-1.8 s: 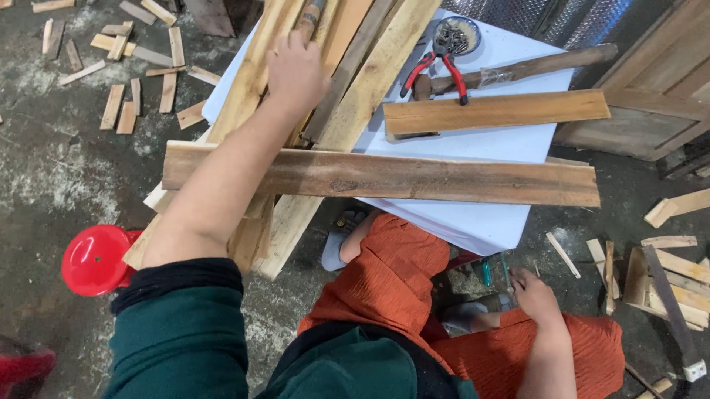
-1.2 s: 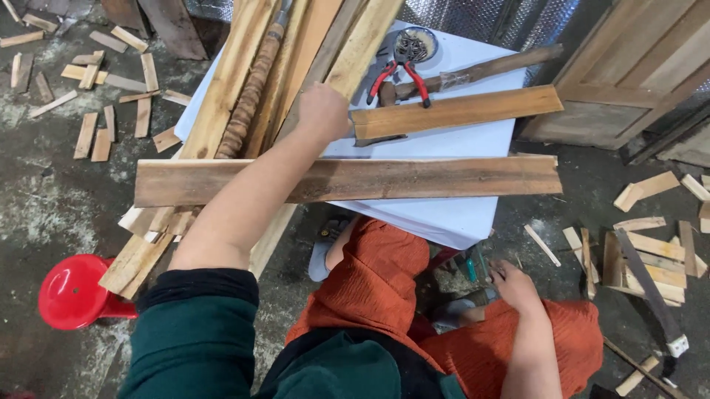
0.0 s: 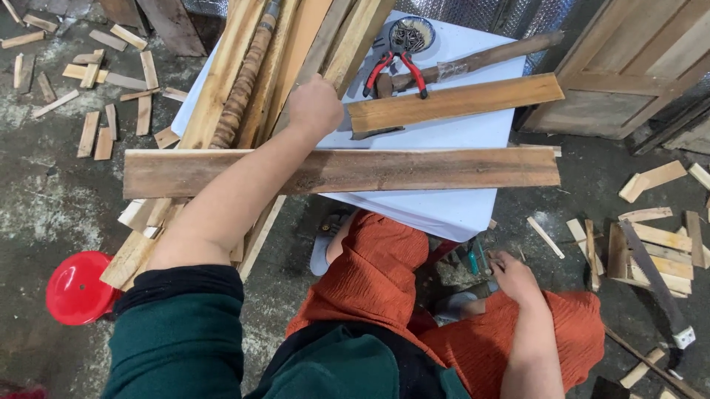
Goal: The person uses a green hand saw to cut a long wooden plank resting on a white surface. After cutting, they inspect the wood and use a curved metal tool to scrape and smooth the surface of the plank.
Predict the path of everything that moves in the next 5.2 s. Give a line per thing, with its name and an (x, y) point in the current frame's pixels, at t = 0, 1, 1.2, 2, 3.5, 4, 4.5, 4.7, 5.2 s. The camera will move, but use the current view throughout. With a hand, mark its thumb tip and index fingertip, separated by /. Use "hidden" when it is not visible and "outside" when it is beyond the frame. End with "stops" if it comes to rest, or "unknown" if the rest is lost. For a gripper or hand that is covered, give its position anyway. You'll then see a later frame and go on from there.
long dark brown wooden plank: (342, 171) (342, 171) (342, 171) (342, 171) (342, 171) (342, 171) (336, 183) (343, 184) (339, 191)
curved sickle with long ridged wooden handle: (270, 18) (270, 18) (270, 18) (234, 59) (398, 123) (496, 201) (586, 272) (619, 299) (494, 296)
long pale yellow plank: (316, 111) (307, 142) stops
yellowish knotty plank: (213, 93) (222, 61) (215, 87) (205, 118) stops
left hand: (335, 100)/(322, 95) (260, 99)/(244, 81) (246, 109)/(241, 93) (253, 115)/(229, 101) (378, 187)/(375, 146) (189, 180)/(180, 143) (163, 196)/(164, 169) (165, 198)/(164, 172) (197, 219)/(198, 211)
right hand: (491, 265)/(495, 256) (493, 266)/(495, 257) (496, 266)/(494, 258) (493, 258)/(496, 250) (489, 195)/(508, 139) unknown

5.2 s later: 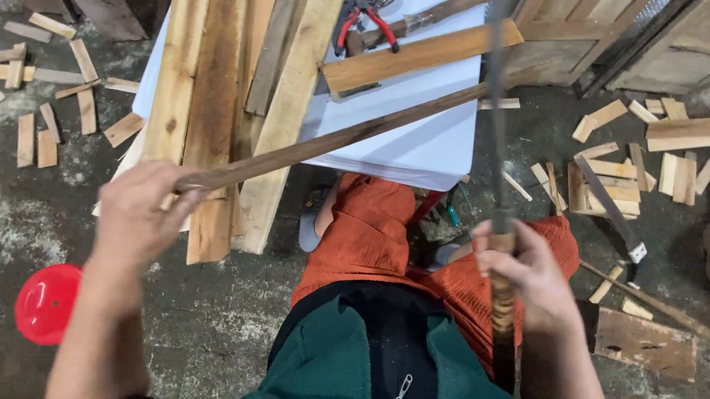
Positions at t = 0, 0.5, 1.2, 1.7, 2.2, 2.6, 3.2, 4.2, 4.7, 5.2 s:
long dark brown wooden plank: (344, 137) (460, 133) (460, 135) (462, 132) (475, 134) (485, 141) (458, 155) (410, 172) (392, 169) (383, 175)
curved sickle with long ridged wooden handle: (501, 222) (436, 251) (460, 242) (495, 233) (510, 236) (500, 239) (527, 246) (599, 190) (549, 243) (575, 253)
left hand: (198, 185)/(198, 176) (320, 163)/(310, 174) (331, 165)/(321, 163) (334, 164)/(324, 161) (334, 165)/(326, 165) (326, 176)/(317, 171) (264, 184)/(258, 182) (199, 220)/(194, 209) (169, 204)/(166, 193) (156, 207)/(156, 195)
right hand: (484, 259)/(477, 233) (428, 264)/(436, 228) (443, 250)/(461, 236) (475, 240)/(495, 235) (492, 246)/(508, 244) (487, 247)/(502, 244) (520, 241)/(532, 251) (583, 197)/(618, 195) (536, 239)/(557, 245) (562, 244)/(582, 261)

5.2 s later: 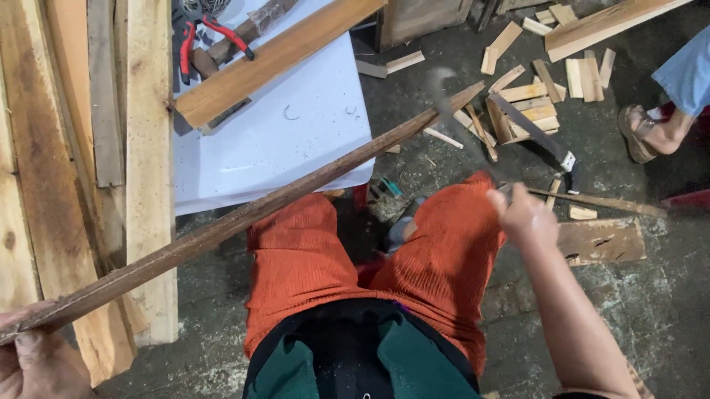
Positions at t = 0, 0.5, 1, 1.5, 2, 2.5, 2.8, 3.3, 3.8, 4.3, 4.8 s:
long dark brown wooden plank: (266, 205) (265, 205) (240, 161) (211, 158) (207, 178) (176, 184) (194, 181) (247, 176) (267, 171) (267, 163) (271, 158)
curved sickle with long ridged wooden handle: (505, 195) (515, 187) (502, 200) (481, 209) (441, 176) (459, 181) (470, 201) (411, 213) (464, 194) (457, 198) (471, 181)
left hand: (27, 334)/(22, 320) (29, 313)/(23, 303) outside outside outside (179, 198)/(151, 178) (241, 205)/(214, 149) (302, 183)/(276, 131) (319, 180)/(303, 130) (329, 174)/(305, 125) (332, 170)/(309, 124)
right hand: (489, 192)/(514, 199) (503, 186)/(525, 196) (488, 202)/(501, 196) (473, 213)/(481, 214) (432, 176)/(448, 171) (449, 177)/(446, 193) (460, 205)/(468, 210) (402, 222)/(418, 211) (453, 199)/(474, 200) (455, 194)/(477, 193) (461, 185)/(482, 187)

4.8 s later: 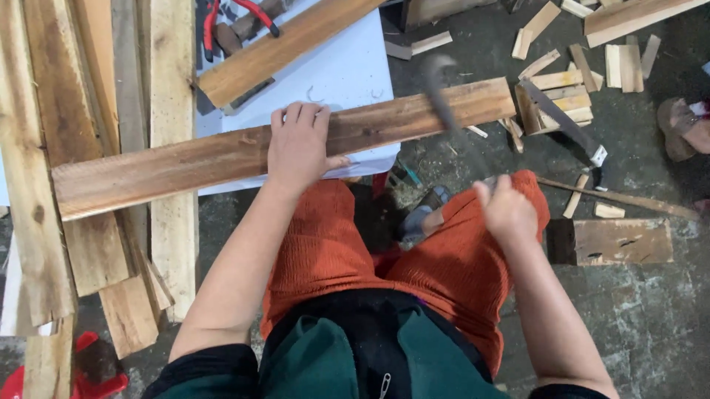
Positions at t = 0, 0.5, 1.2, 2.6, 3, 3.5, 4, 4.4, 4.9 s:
long dark brown wooden plank: (288, 146) (292, 143) (288, 139) (266, 154) (266, 158) (282, 177) (278, 190) (277, 187) (272, 163)
curved sickle with long ridged wooden handle: (488, 185) (496, 182) (430, 201) (427, 209) (411, 223) (460, 218) (438, 219) (431, 219) (394, 240)
left hand: (348, 163)/(329, 114) (261, 159)/(267, 164) (326, 156)/(326, 154) (316, 162)/(311, 158) (327, 169)/(317, 159) (319, 189)/(317, 173) (325, 194)/(322, 180) (333, 187)/(328, 179) (319, 184)/(310, 170)
right hand: (479, 188)/(499, 192) (483, 182)/(502, 186) (420, 211)/(439, 208) (408, 216)/(429, 212) (396, 232)/(418, 221) (465, 205)/(441, 211) (440, 205)/(418, 220) (435, 208)/(411, 226) (393, 240)/(381, 240)

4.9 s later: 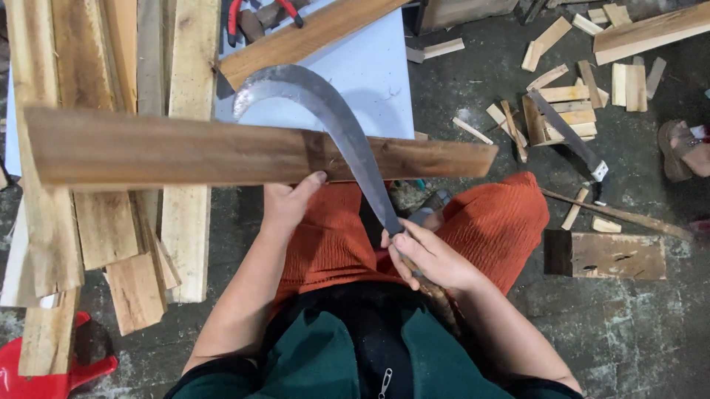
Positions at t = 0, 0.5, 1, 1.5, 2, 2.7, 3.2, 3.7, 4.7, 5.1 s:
long dark brown wooden plank: (277, 154) (281, 166) (297, 175) (286, 202) (253, 145) (230, 118) (293, 121) (276, 125) stops
curved sickle with long ridged wooden handle: (397, 235) (377, 147) (90, 74) (23, 86) (35, 90) (53, 94) stops
reddish-brown piece of sandpaper: (260, 83) (260, 83) (260, 83) (260, 83) (260, 83) (260, 83) (260, 83) (260, 83) (239, 83) (319, 69)
left hand: (324, 177)/(316, 163) (303, 180)/(301, 170) (310, 192)/(309, 202) (312, 207)/(315, 202) (258, 167)/(244, 155) (196, 133)/(189, 108) (216, 132)/(218, 127) (220, 145)/(221, 138) (223, 146)/(218, 136) (209, 155)/(210, 148)
right hand: (398, 235)/(385, 234) (371, 167)/(360, 125) (102, 73)/(53, 75) (29, 41)/(31, 55) (582, 227)/(536, 227) (461, 113)/(448, 116) (496, 101)/(481, 106) (328, 87)/(314, 76) (262, 62)/(270, 80) (341, 100)/(335, 80)

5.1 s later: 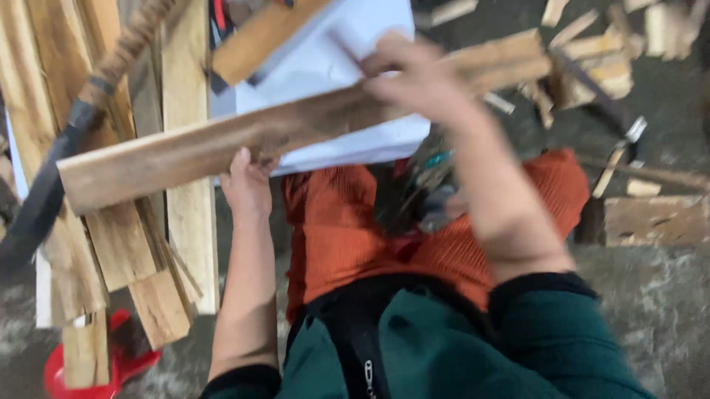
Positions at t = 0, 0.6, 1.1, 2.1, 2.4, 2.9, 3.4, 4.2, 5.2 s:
reddish-brown piece of sandpaper: (349, 50) (556, 131) (531, 137) (517, 132) (508, 133) (508, 132) (513, 128) (501, 132) (501, 136)
left hand: (239, 151)/(238, 143) (392, 224)/(387, 224) (443, 181)/(428, 185) (447, 144)/(449, 124) (460, 128)/(477, 98) (463, 124)/(458, 115) (446, 156)/(439, 169) (430, 155)/(435, 149) (439, 152)/(447, 140)
right hand: (377, 84)/(370, 62) (572, 152)/(575, 140) (552, 145)/(549, 136) (535, 136)/(528, 129) (525, 136)/(518, 131) (523, 136)/(517, 130) (527, 133)/(521, 127) (516, 134)/(508, 130) (512, 138)/(504, 132)

